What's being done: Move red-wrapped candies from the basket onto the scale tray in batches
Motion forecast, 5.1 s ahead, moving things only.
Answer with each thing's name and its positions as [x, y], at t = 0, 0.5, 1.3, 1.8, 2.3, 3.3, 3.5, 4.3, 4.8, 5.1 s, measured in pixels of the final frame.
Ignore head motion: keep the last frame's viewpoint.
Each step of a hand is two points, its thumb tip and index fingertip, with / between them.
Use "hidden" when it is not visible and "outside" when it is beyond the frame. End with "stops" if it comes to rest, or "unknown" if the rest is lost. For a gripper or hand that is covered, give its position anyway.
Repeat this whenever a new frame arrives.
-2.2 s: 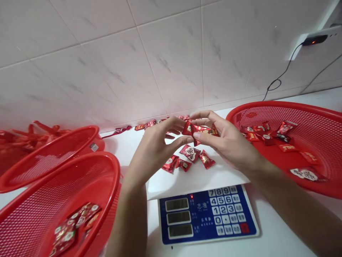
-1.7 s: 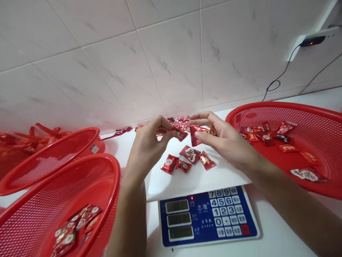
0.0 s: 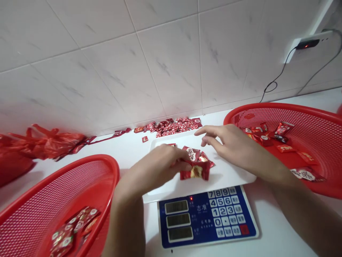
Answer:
red candy with gold label: [196, 171] [187, 169] stops
flat red candy with round emblem: hidden hidden hidden [246, 125] [190, 138] [197, 146] stops
red candy with white calligraphy label: [304, 175] [304, 175] [304, 175] [304, 175] [304, 175] [304, 175] [304, 175] [304, 175] [304, 175] [288, 170]
left hand: [184, 160]/[187, 170] [181, 153]/[176, 153] [170, 147]/[168, 144] [173, 145]/[171, 143] [187, 138]/[183, 149] [170, 134]/[174, 133] [170, 132]/[172, 131] [159, 130]/[162, 132] [168, 134]/[169, 137] [171, 140]/[171, 141]
right hand: [203, 137]/[193, 136] [216, 133]/[207, 129] [263, 155]/[255, 148] [265, 122]/[260, 126] [200, 141]/[203, 141] [207, 144]/[206, 144] [209, 144]/[206, 142] unknown

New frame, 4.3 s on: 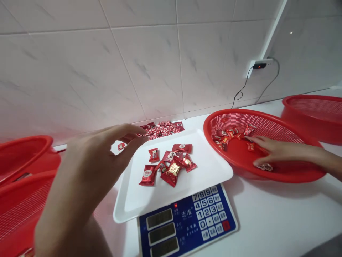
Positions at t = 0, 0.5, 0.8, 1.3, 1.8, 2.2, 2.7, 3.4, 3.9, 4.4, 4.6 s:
red candy with white calligraphy label: [265, 166] [265, 166] [254, 164] hidden [173, 158] [167, 162] [171, 152] [171, 157] stops
left hand: [138, 135]/[141, 138] [149, 139]/[150, 143] [152, 145]/[152, 146] [163, 147]/[161, 146] [167, 147]/[165, 155] [156, 151]/[156, 157] [158, 145]/[159, 150] [152, 144]/[156, 145] [155, 144]/[158, 146] stops

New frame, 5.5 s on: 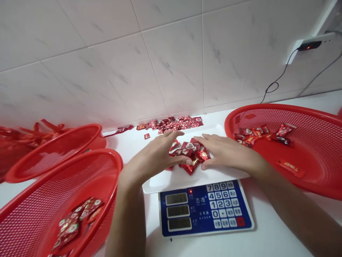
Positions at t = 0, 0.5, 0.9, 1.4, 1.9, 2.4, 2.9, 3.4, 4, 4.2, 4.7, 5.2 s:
red candy with gold label: [190, 165] [193, 162] [196, 159] [194, 159] [194, 159] [194, 159] [194, 159] [194, 159] [194, 159] [194, 159] [192, 156] [197, 154]
flat red candy with round emblem: [197, 141] [197, 141] [197, 141] [197, 141] [191, 135] [198, 133] hidden hidden hidden hidden hidden hidden
red and gold candy: [203, 154] [201, 151] [205, 151] [206, 139] hidden hidden hidden hidden hidden hidden hidden hidden
left hand: [189, 158]/[183, 135] [195, 169]/[185, 142] [183, 155]/[186, 148] [180, 155]/[184, 147] [179, 168]/[172, 147] [173, 156]/[180, 151] [167, 154]/[168, 152] [163, 148]/[163, 150] [146, 166]/[147, 158] [163, 184]/[165, 182] [171, 155]/[174, 151] [185, 170]/[188, 160]
right hand: [202, 166]/[193, 141] [202, 155]/[198, 152] [211, 149]/[202, 152] [218, 142]/[203, 139] [209, 148]/[192, 144] [215, 146]/[195, 146] [207, 144]/[190, 143] [197, 131]/[185, 124] [195, 137]/[187, 119] [198, 148]/[186, 144] [197, 154]/[191, 159] [198, 149]/[192, 148]

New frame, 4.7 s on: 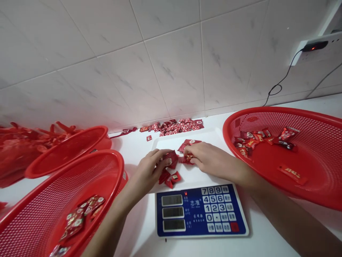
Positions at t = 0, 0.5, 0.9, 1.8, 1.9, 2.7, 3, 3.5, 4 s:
red candy with gold label: [186, 160] [191, 158] [191, 160] [191, 153] [199, 144] [191, 153] [187, 156] [180, 162] [177, 164]
red candy with white calligraphy label: [188, 145] [185, 150] [185, 153] [183, 151] [185, 151] [183, 148] hidden hidden hidden
left hand: [167, 158]/[171, 154] [181, 174]/[184, 163] [184, 184]/[183, 157] [168, 166]/[170, 165] [169, 161]/[168, 164] unknown
right hand: [192, 158]/[187, 162] [193, 153]/[188, 152] [191, 152]/[186, 154] [192, 154]/[189, 158] [195, 144]/[191, 142] [190, 157]/[182, 139] [186, 166]/[177, 161] [189, 159]/[183, 150] [201, 173]/[189, 158]

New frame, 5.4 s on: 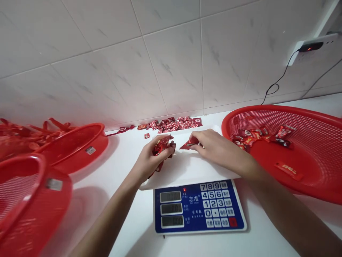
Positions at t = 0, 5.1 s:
left hand: [174, 147]/[173, 140] [183, 191]/[182, 157]
right hand: [193, 144]/[192, 149] [268, 136]/[280, 129]

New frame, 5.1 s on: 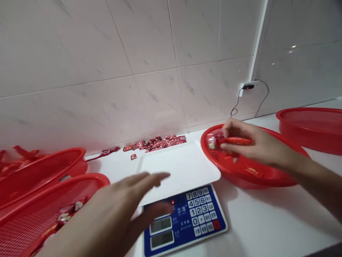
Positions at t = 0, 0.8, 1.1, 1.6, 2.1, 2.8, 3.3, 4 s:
orange-red candy with gold text: hidden [186, 158] [178, 157] [168, 157] [156, 152] [160, 169] [160, 169] hidden
dark red candy with white label: [214, 141] [176, 145] [174, 146] [177, 152] [179, 152] [167, 159] [166, 157] hidden
long orange-red candy: [236, 141] [187, 146] [184, 145] [184, 145] [186, 144] [179, 157] [188, 144] [172, 155]
left hand: [168, 188]/[167, 165] [164, 163]/[162, 165] [163, 166]/[163, 165] [163, 160]/[161, 151] [153, 156]/[154, 157] [168, 157]/[163, 164] [162, 158]/[164, 159] [172, 161]/[174, 148]
right hand: [218, 143]/[225, 139] [176, 148]/[180, 147] [173, 147]/[176, 147] [174, 148]/[175, 147] [175, 146]/[176, 145] [168, 161]/[160, 149] [185, 136]/[185, 134] [171, 155]/[167, 139]

